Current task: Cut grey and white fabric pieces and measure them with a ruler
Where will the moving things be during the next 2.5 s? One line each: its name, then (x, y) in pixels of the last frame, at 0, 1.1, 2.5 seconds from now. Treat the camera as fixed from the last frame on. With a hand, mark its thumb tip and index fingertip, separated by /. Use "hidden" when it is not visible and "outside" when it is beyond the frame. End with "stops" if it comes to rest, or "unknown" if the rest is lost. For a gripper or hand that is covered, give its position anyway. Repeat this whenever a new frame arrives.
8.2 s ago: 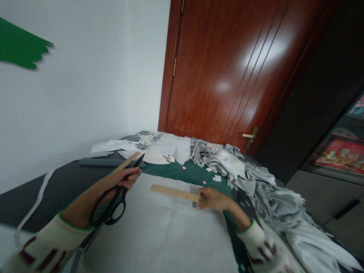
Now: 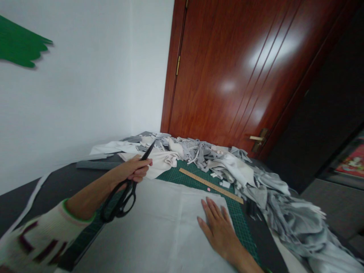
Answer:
black tailor's scissors: (132, 180) (215, 203) (190, 183)
left hand: (151, 159)/(151, 165) (189, 237)/(194, 206) (173, 214)/(170, 186)
right hand: (198, 220)/(203, 202) (219, 219)/(218, 216) (195, 187)/(197, 184)

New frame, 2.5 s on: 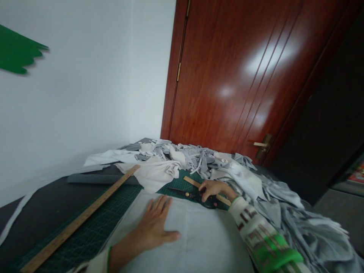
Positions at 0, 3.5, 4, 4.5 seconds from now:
black tailor's scissors: (195, 196) (193, 188) stops
right hand: (201, 202)/(203, 197) (248, 190)/(248, 183) unknown

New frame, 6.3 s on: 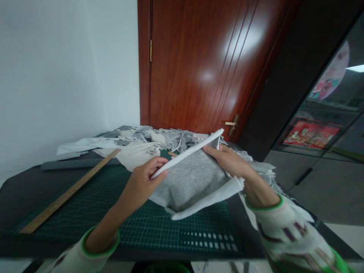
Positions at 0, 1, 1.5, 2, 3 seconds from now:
grey fabric piece with curled white edges: (193, 180) (181, 207) (181, 210) (183, 222) (191, 220)
left hand: (167, 171)/(168, 165) (169, 211)/(179, 206) (164, 198)/(170, 198) (155, 235)/(159, 222) (169, 204)/(175, 192)
right hand: (199, 146)/(202, 160) (191, 211)/(191, 213) (212, 233)/(203, 230) (220, 201)/(216, 202) (215, 202)/(209, 195)

